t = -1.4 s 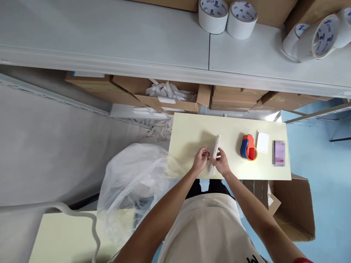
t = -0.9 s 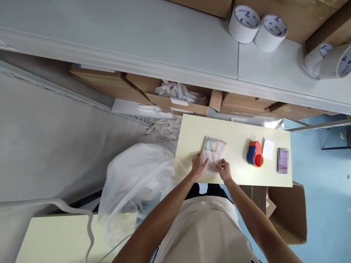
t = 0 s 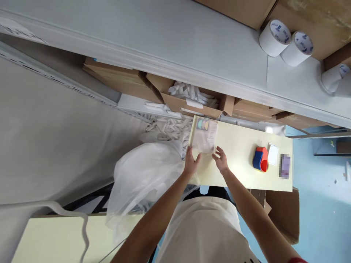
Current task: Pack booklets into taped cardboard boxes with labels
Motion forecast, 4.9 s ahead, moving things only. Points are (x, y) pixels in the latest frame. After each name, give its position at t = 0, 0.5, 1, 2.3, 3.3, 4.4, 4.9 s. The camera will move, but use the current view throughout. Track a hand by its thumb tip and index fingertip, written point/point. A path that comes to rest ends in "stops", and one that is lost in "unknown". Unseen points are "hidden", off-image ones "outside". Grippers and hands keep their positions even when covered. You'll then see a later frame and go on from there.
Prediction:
small cardboard box with white labels: hidden hidden hidden hidden hidden outside (274, 222)
left hand: (200, 154)/(193, 147) (208, 175)/(204, 169) (207, 229)/(203, 219) outside outside outside (230, 200)/(223, 191)
right hand: (212, 154)/(216, 147) (230, 176)/(228, 170) (221, 201)/(219, 194) outside outside (273, 238)/(264, 224) (282, 204)/(276, 194)

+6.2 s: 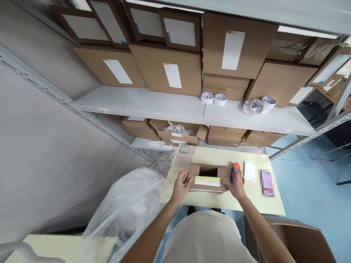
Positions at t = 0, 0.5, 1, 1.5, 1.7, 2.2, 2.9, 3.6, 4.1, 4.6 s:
small cardboard box with white labels: (208, 178) (206, 176) (200, 174) (202, 175) (198, 177) (198, 181) (210, 185) stops
orange and blue tape dispenser: (236, 172) (236, 172) (236, 172) (237, 174) (236, 171) (221, 162) (222, 172) (218, 174) (222, 179) (223, 179)
left hand: (191, 176)/(189, 169) (187, 178)/(188, 170) (211, 181)/(205, 163) (211, 182)/(207, 165) (206, 185)/(200, 168) (190, 181)/(186, 172) (208, 181)/(204, 167) (207, 168)/(206, 169) (193, 173)/(191, 176) (195, 176)/(196, 171)
right hand: (224, 178)/(232, 165) (223, 174)/(219, 169) (218, 173)/(217, 164) (229, 181)/(233, 169) (233, 179)/(236, 169) (225, 171)/(227, 161) (228, 167)/(227, 169) (222, 170)/(224, 171) (224, 175)/(226, 177) (225, 175)/(227, 177)

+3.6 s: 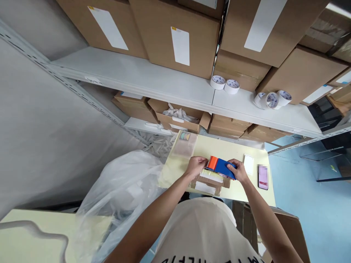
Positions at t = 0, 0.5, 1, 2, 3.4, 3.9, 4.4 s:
small cardboard box with white labels: (210, 180) (210, 180) (210, 177) (214, 170) (221, 168) (215, 169) (211, 170)
orange and blue tape dispenser: (221, 167) (224, 172) (225, 172) (243, 172) (243, 178) (243, 183) (243, 183)
left hand: (210, 160)/(209, 161) (194, 163)/(192, 165) (196, 166)/(196, 160) (222, 186)/(224, 163) (212, 171)/(204, 159) (194, 166)/(193, 162) (197, 157)/(198, 156)
right hand: (226, 164)/(227, 165) (228, 168)/(228, 170) (229, 169)/(229, 171) (245, 171)/(243, 171) (241, 188)/(239, 177) unknown

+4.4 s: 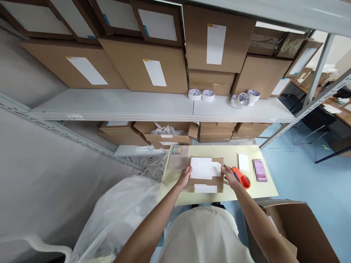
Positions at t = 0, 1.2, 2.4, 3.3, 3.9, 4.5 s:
small cardboard box with white labels: (206, 174) (207, 178) (209, 186) (211, 174) stops
left hand: (191, 165)/(193, 165) (188, 175)/(188, 169) (196, 200)/(192, 176) (189, 182)/(189, 175) (181, 166)/(176, 162) (172, 164)/(172, 159)
right hand: (221, 167)/(221, 164) (227, 181)/(230, 170) (217, 209)/(224, 178) (200, 193)/(188, 178) (200, 193)/(190, 180) (220, 182)/(232, 168)

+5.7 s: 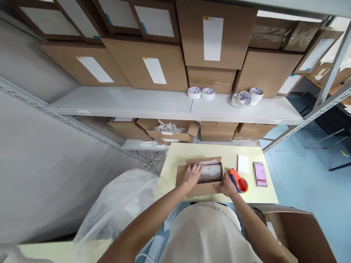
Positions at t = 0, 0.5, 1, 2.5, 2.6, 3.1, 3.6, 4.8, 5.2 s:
orange and blue tape dispenser: (237, 180) (237, 180) (237, 180) (237, 180) (237, 180) (236, 171) (211, 164) (212, 166) (212, 167)
right hand: (216, 185)/(224, 173) (220, 179)/(220, 169) (219, 179)/(217, 166) (218, 175)/(216, 167) (224, 176)/(225, 169) (238, 177)/(238, 180) (214, 157)/(222, 165) (215, 161)/(225, 167) (214, 162)/(222, 169)

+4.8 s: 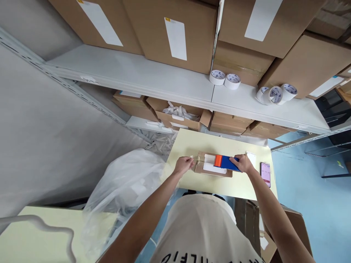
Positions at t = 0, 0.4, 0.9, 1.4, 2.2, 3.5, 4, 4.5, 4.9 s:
small cardboard box with white labels: (213, 165) (213, 165) (214, 164) (216, 163) (218, 162) (216, 164) (210, 171) (209, 163) (222, 162)
orange and blue tape dispenser: (227, 163) (225, 163) (226, 163) (245, 167) (254, 168) (248, 180) stops
left hand: (193, 159)/(194, 162) (194, 161)/(193, 156) (208, 178)/(208, 150) (207, 174)/(210, 151) (232, 177)/(232, 158) unknown
right hand: (230, 157)/(238, 165) (228, 158)/(235, 166) (228, 158)/(236, 166) (245, 162)/(251, 170) (251, 163)/(257, 172) (224, 177)/(230, 161) (221, 167)/(221, 164) (222, 171)/(227, 162) (241, 185)/(245, 181)

